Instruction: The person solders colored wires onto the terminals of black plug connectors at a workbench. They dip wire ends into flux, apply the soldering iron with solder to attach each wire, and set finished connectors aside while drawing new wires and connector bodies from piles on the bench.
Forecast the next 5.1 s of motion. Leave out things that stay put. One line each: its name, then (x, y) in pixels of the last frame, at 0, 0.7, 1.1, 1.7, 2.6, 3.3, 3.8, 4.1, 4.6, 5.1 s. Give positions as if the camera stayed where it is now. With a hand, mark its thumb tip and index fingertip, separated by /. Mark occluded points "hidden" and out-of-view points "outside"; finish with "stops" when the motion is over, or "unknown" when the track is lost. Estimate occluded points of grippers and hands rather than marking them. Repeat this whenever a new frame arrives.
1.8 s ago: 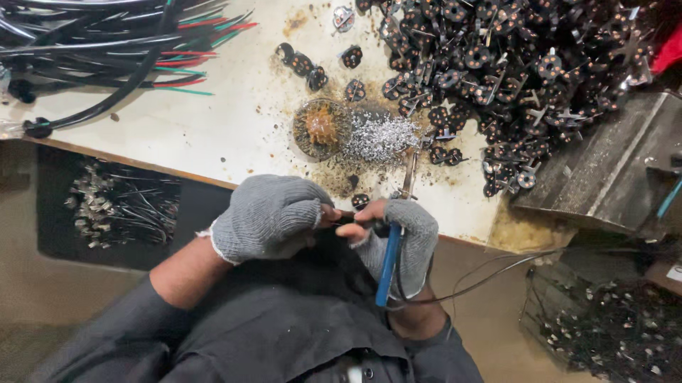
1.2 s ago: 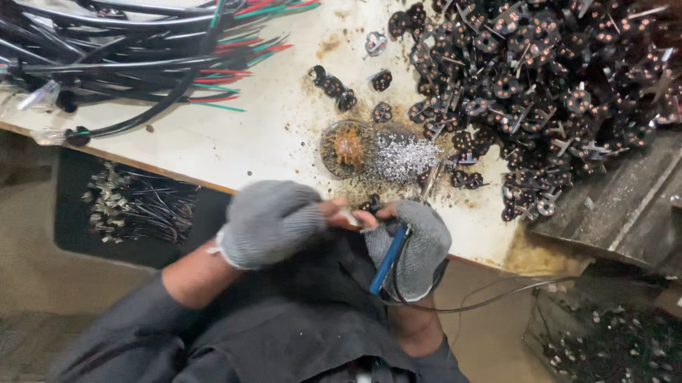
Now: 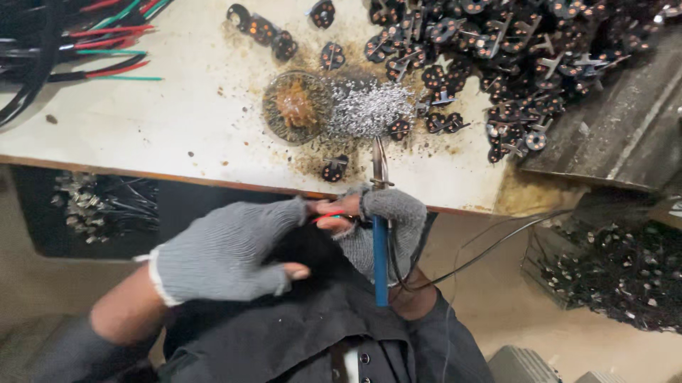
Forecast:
blue-handled soldering iron: (380, 223) (394, 217) (391, 222) (397, 220) (402, 217) (400, 206) (399, 211) (400, 194) (377, 192) (370, 202)
black cable with red and green wires: (318, 216) (314, 214) (319, 224) (311, 217) (310, 214) (303, 209) (305, 214) (234, 140) (240, 110) (226, 156)
round black plug connector: (334, 170) (334, 170) (334, 170) (334, 170) (334, 170) (334, 170) (334, 170) (334, 170) (334, 170) (320, 172)
left hand: (308, 253)/(312, 215) (304, 220)/(301, 226) (318, 235)/(305, 234) (322, 228)/(309, 218) (317, 225)/(312, 212) (320, 218)/(313, 212) (324, 225)/(311, 217) (262, 144)/(245, 144) (269, 121)/(245, 114) (266, 151)/(246, 150)
right hand: (333, 218)/(362, 206) (332, 218)/(374, 203) (335, 230)/(354, 216) (330, 215)/(355, 207) (343, 218)/(348, 211) (346, 224)/(385, 191) (343, 220)/(392, 188) (352, 180)/(376, 177) (325, 183)/(353, 178) (326, 189)/(337, 176)

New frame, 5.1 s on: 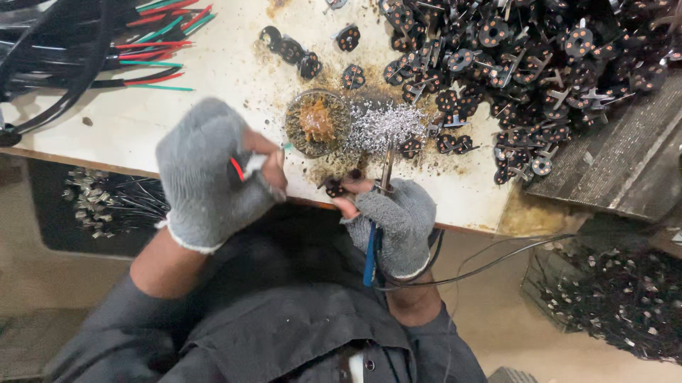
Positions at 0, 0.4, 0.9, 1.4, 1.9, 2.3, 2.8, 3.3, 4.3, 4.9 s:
blue-handled soldering iron: (378, 218) (413, 234) (393, 246) (379, 256) (377, 255) (378, 256) (385, 258) (378, 257) (399, 220) (398, 230)
black cable with red and green wires: (247, 167) (312, 215) (316, 214) (318, 214) stops
left hand: (285, 164)/(267, 163) (326, 221)/(309, 207) (320, 223)/(315, 204) (326, 222)/(315, 204) (327, 218)/(317, 202) (328, 225)/(321, 200) (322, 222)/(317, 205) (324, 219)/(317, 204) (325, 218)/(314, 202) (328, 228)/(321, 194)
right hand: (337, 202)/(349, 191) (371, 251)/(377, 198) (362, 260)/(372, 216) (354, 258)/(361, 224) (356, 252)/(360, 224) (362, 249)/(362, 227) (364, 246)/(363, 230) (354, 249)/(355, 231) (355, 208)/(379, 195) (346, 210)/(377, 208)

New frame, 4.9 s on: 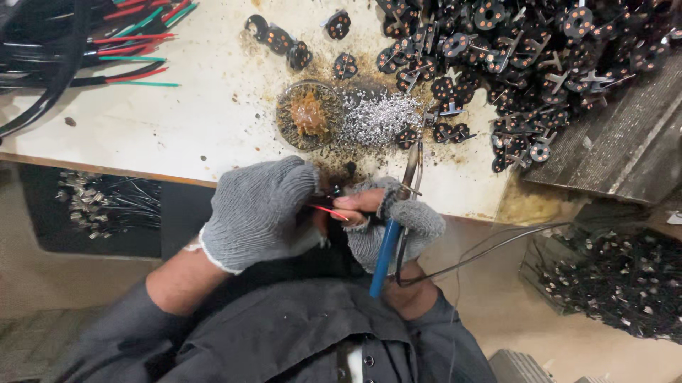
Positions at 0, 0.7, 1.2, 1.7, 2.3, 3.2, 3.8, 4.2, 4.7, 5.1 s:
blue-handled soldering iron: (395, 221) (400, 222) (406, 229) (427, 200) (413, 195) (401, 222) (369, 209) (372, 206) (374, 213) (373, 247)
black cable with red and green wires: (318, 207) (320, 211) (316, 222) (250, 112) (248, 105) (295, 231) (316, 195) (320, 188) stops
round black plug connector: (335, 190) (337, 193) (316, 169) (260, 58) (265, 65) (332, 196) (325, 185) (326, 182) stops
left hand: (324, 222)/(315, 188) (316, 222)/(318, 204) (328, 238)/(315, 228) (274, 121)/(252, 120) (284, 116)/(259, 114) (310, 259)/(297, 247) (313, 217)/(303, 201) (314, 205)/(305, 193) (318, 202)/(305, 190) (317, 201)/(308, 187)
right hand: (341, 203)/(373, 200) (347, 210)/(371, 207) (346, 233)/(354, 223) (375, 180)/(433, 178) (363, 193)/(399, 173) (335, 224)/(356, 188) (326, 198)/(334, 181) (332, 196)/(342, 181) (331, 214)/(344, 184) (345, 235)/(349, 219)

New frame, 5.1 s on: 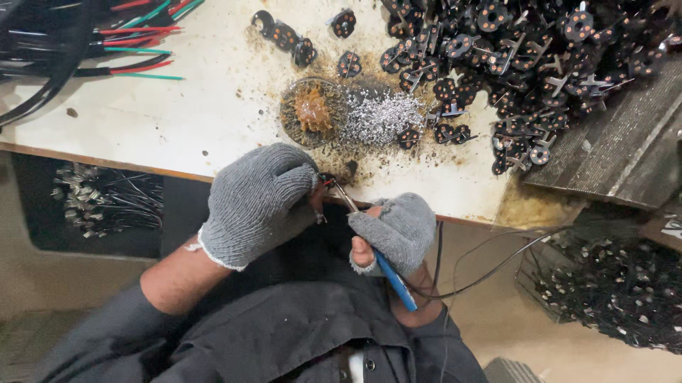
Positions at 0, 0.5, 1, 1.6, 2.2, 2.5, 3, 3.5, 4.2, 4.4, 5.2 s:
blue-handled soldering iron: (373, 247) (369, 246) (371, 246) (375, 248) (375, 249) (379, 248) (397, 204) (382, 201) (420, 198) (410, 200) (392, 205)
black cable with red and green wires: (321, 185) (321, 183) (319, 184) (321, 184) (322, 186) (323, 184) (322, 181) (324, 183) (270, 174) hidden hidden
round black plug connector: (327, 179) (325, 178) (325, 178) (328, 178) (328, 178) (328, 180) (328, 179) (330, 183) (357, 103) hidden hidden
left hand: (318, 200)/(309, 185) (322, 199)/(314, 183) (319, 198)/(312, 183) (323, 196)/(312, 183) (324, 192)/(312, 185) (319, 201)/(312, 184) (318, 199)/(311, 183) (318, 195)/(311, 183) (237, 185)/(234, 169) (386, 97)/(413, 23) outside
right hand: (345, 235)/(349, 219) (344, 235)/(346, 221) (348, 234)/(353, 217) (352, 236)/(354, 222) (349, 236)/(351, 221) (355, 234)/(361, 220) (370, 189)/(386, 171) (339, 187)/(359, 172) (364, 183)/(408, 169) (360, 188)/(406, 170) (346, 200)/(341, 187)

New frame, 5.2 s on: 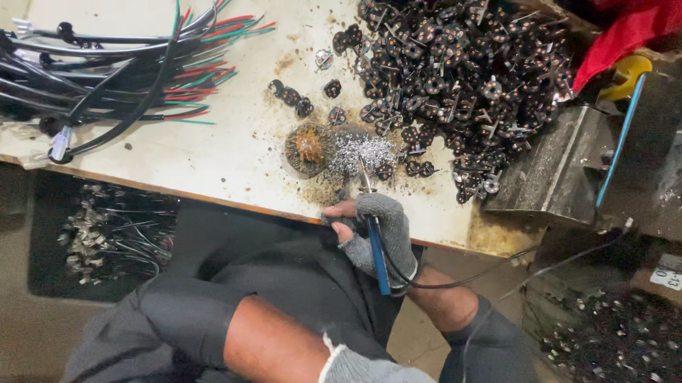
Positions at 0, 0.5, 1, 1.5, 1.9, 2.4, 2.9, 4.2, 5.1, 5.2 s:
blue-handled soldering iron: (374, 228) (369, 237) (423, 223) (389, 234) (375, 225) (380, 228) (386, 238) (364, 217) (404, 251) (393, 247)
black cable with red and green wires: (149, 98) (149, 98) (149, 98) (149, 98) (149, 98) (149, 98) (149, 98) (160, 84) (310, 243) (309, 236)
round black plug connector: (385, 170) (385, 170) (385, 170) hidden hidden hidden hidden (338, 199) (329, 209) (329, 209)
left hand: outside (313, 319)/(329, 297) (338, 259)/(342, 244) (324, 246)/(332, 208) (322, 237)/(307, 223) (324, 233)/(318, 219) (312, 232)/(310, 215) (160, 117)/(148, 97) (298, 252)/(301, 243) (301, 263)/(312, 234)
right hand: (335, 224)/(331, 212) (336, 224)/(333, 210) (386, 198)/(422, 189) (346, 219)/(382, 207) (333, 224)/(352, 209) (338, 228)/(375, 208) (353, 233)/(370, 217) (323, 214)/(348, 200) (348, 237)/(383, 229) (343, 237)/(373, 227)

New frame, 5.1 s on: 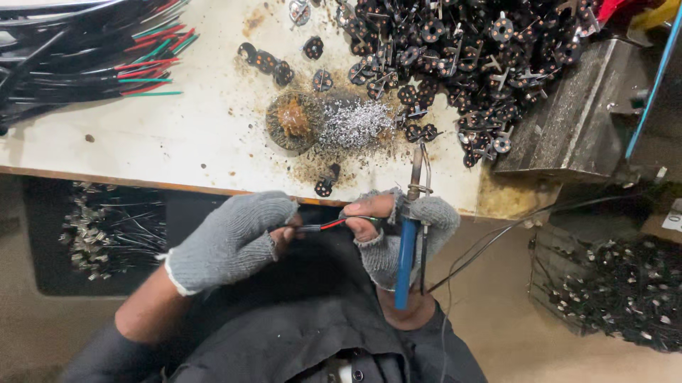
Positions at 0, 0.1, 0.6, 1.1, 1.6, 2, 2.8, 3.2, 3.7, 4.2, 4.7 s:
blue-handled soldering iron: (410, 226) (397, 222) (401, 215) (398, 209) (399, 242) (401, 252) (391, 209) (390, 208) (370, 200) (362, 202) (369, 204)
black cable with red and green wires: (304, 228) (303, 220) (319, 206) (310, 206) (317, 214) (316, 214) (305, 206) (306, 223) (242, 127) (241, 126) (296, 198)
left hand: (295, 236)/(297, 226) (299, 248)/(308, 215) (312, 224)/(314, 208) (321, 220)/(312, 198) (314, 213)/(314, 216) (320, 218)/(337, 203) (312, 219)/(312, 204) (316, 226)/(307, 218) (268, 134)/(250, 129) (270, 130)/(250, 130) (304, 210)/(300, 198)
right hand: (347, 216)/(384, 203) (342, 215)/(373, 203) (338, 208)/(363, 198) (341, 209)/(370, 196) (339, 222)/(352, 220) (345, 230)/(353, 222) (336, 216)/(366, 197) (338, 209)/(386, 182) (323, 193)/(350, 186) (318, 195)/(336, 180) (325, 211)/(336, 177)

